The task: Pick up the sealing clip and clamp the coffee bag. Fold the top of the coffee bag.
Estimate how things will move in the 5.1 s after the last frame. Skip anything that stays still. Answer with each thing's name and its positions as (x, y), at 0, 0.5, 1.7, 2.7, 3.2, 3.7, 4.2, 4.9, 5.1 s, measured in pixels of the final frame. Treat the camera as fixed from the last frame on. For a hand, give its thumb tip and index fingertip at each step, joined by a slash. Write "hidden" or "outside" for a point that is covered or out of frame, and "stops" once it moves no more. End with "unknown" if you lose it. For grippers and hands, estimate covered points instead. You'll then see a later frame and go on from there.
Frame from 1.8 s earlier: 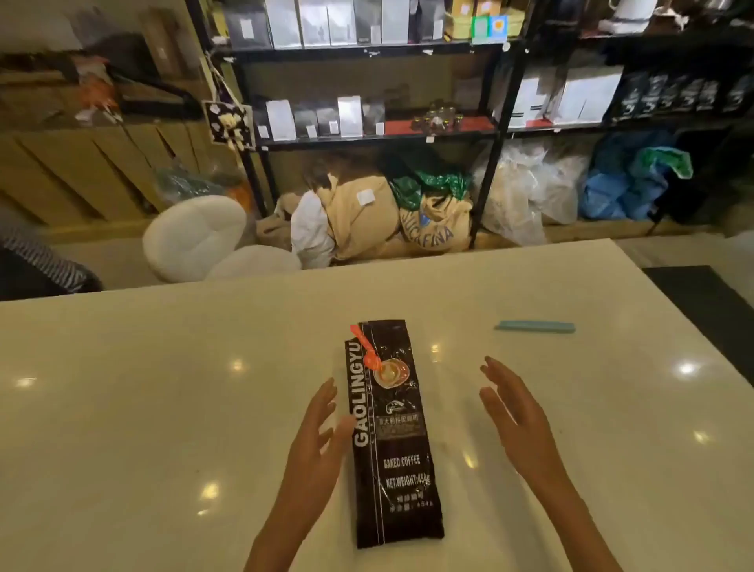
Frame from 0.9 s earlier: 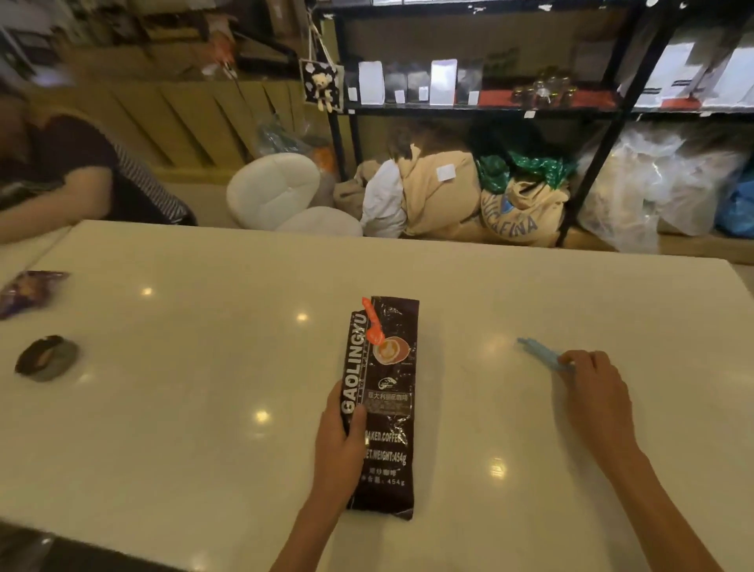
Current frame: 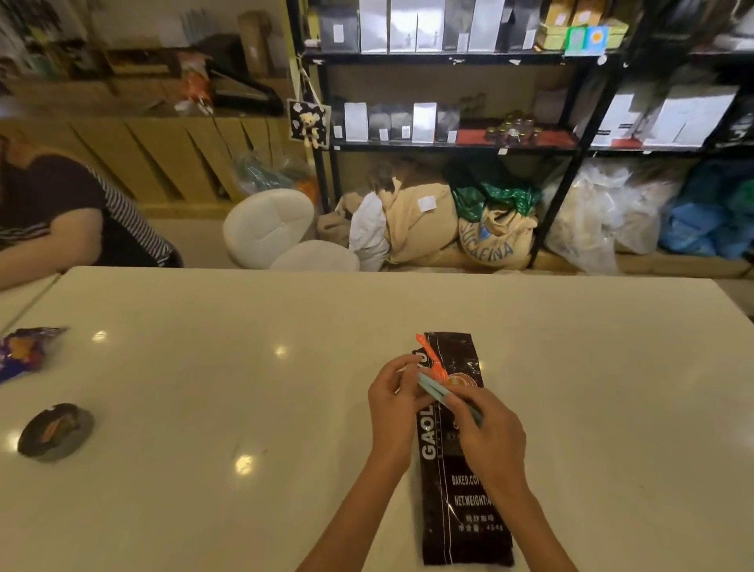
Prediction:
dark brown coffee bag: (461, 458) (461, 458) (465, 447) (449, 433) (452, 407) (432, 420) (439, 417) (437, 390) (431, 387)
light blue sealing clip: (445, 395) (463, 386) (542, 400) (554, 398) stops
left hand: (414, 368)/(423, 361) (448, 374)/(442, 365) (446, 392)/(445, 391) (442, 400)/(431, 369) (415, 358)/(416, 364) (433, 385)/(430, 339) (417, 364)/(418, 359) (398, 332)/(406, 347) (383, 332)/(402, 354)
right hand: (449, 396)/(444, 383) (477, 384)/(464, 384) (540, 420)/(542, 414) (459, 399)/(457, 386) (472, 371)/(477, 368) (451, 391)/(450, 366) (466, 363)/(462, 357) (463, 340)/(444, 354) (453, 343)/(441, 367)

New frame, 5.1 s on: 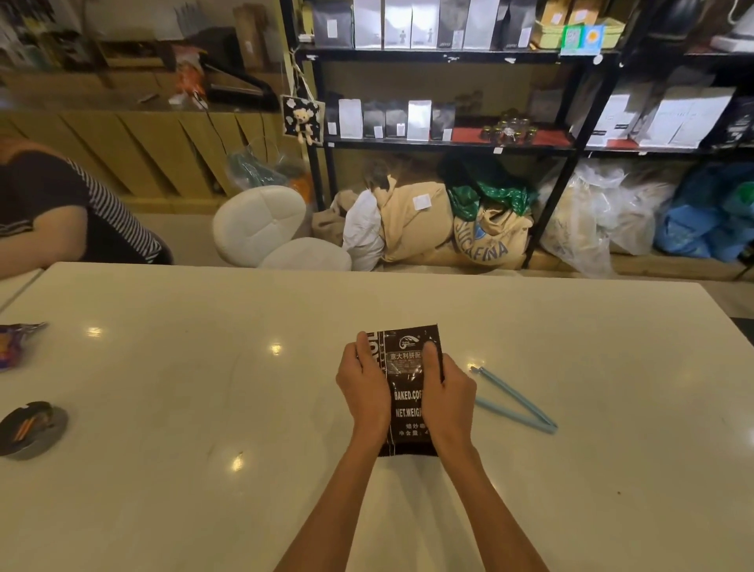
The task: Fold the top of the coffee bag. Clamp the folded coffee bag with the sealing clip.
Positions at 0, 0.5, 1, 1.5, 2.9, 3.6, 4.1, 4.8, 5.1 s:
dark brown coffee bag: (406, 390) (401, 410) (409, 422) (416, 431) (415, 428) (419, 435) (417, 434) stops
light blue sealing clip: (515, 402) (498, 392) (511, 387) (465, 386) (500, 374) (423, 380) (414, 376) stops
left hand: (359, 335)/(378, 357) (348, 364)/(366, 376) (388, 394)/(377, 372) (403, 405)/(382, 373) (393, 401)/(398, 378) (402, 406)/(367, 360) (404, 403)/(363, 357) (406, 406)/(365, 359) (391, 369)/(392, 364)
right hand: (429, 347)/(418, 370) (500, 390)/(498, 393) (534, 406)/(528, 401) (505, 371)/(495, 368) (530, 392)/(532, 384) (453, 384)/(462, 381) (440, 382)/(452, 367) stops

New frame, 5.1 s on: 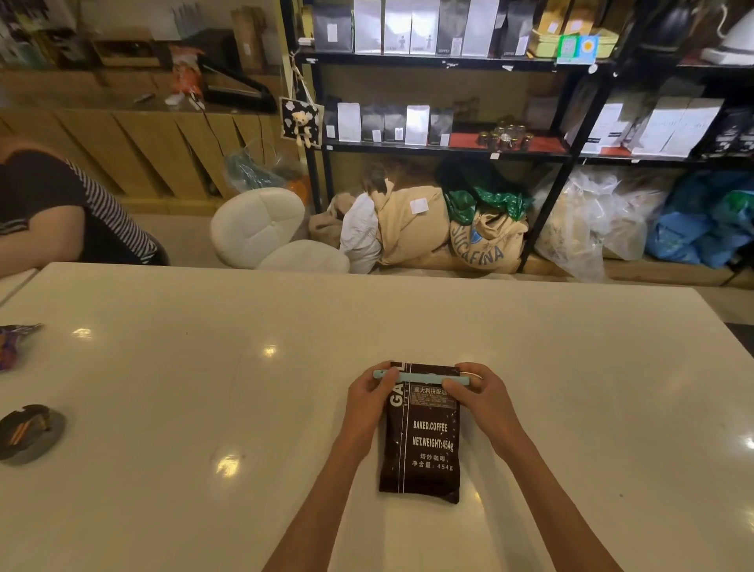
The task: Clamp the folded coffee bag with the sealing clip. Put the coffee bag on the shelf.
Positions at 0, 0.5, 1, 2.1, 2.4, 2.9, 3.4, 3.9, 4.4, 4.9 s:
dark brown coffee bag: (421, 432) (421, 429) (420, 432) (515, 380) (635, 412) outside outside outside outside outside
light blue sealing clip: (422, 377) (419, 376) (420, 379) (507, 319) (646, 350) outside outside outside outside outside
left hand: (396, 372)/(396, 367) (394, 374)/(396, 371) (393, 374)/(397, 372) (497, 354)/(496, 356) (618, 379)/(617, 390) outside outside outside outside outside/(741, 94)
right hand: (445, 381)/(455, 368) (441, 380)/(452, 369) (441, 383)/(452, 374) (560, 354)/(532, 355) (693, 416)/(656, 421) outside outside outside outside outside

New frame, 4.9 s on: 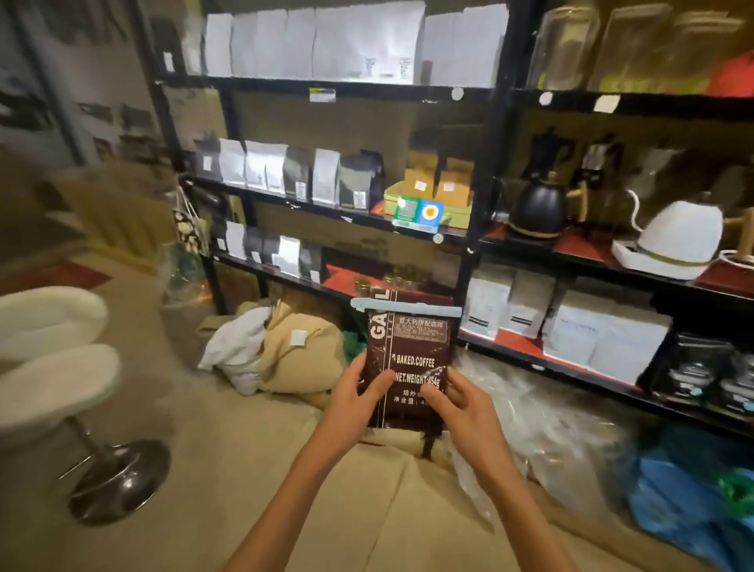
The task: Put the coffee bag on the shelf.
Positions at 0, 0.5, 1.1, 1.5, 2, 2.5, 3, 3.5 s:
dark brown coffee bag: (408, 363) (294, 260) (314, 230) (326, 245) (339, 263) (336, 271) stops
light blue sealing clip: (406, 308) (294, 230) (319, 211) (334, 232) (344, 252) (341, 261) stops
left hand: (391, 370)/(390, 348) (284, 266)/(285, 256) (307, 231)/(308, 229) (315, 245)/(319, 239) (323, 251)/(321, 252) stops
right hand: (425, 387)/(423, 362) (301, 273)/(302, 263) (316, 234)/(320, 235) (327, 251)/(332, 245) (340, 268)/(343, 261) (337, 276)/(340, 270) (337, 276)/(341, 271) (332, 281)/(338, 273)

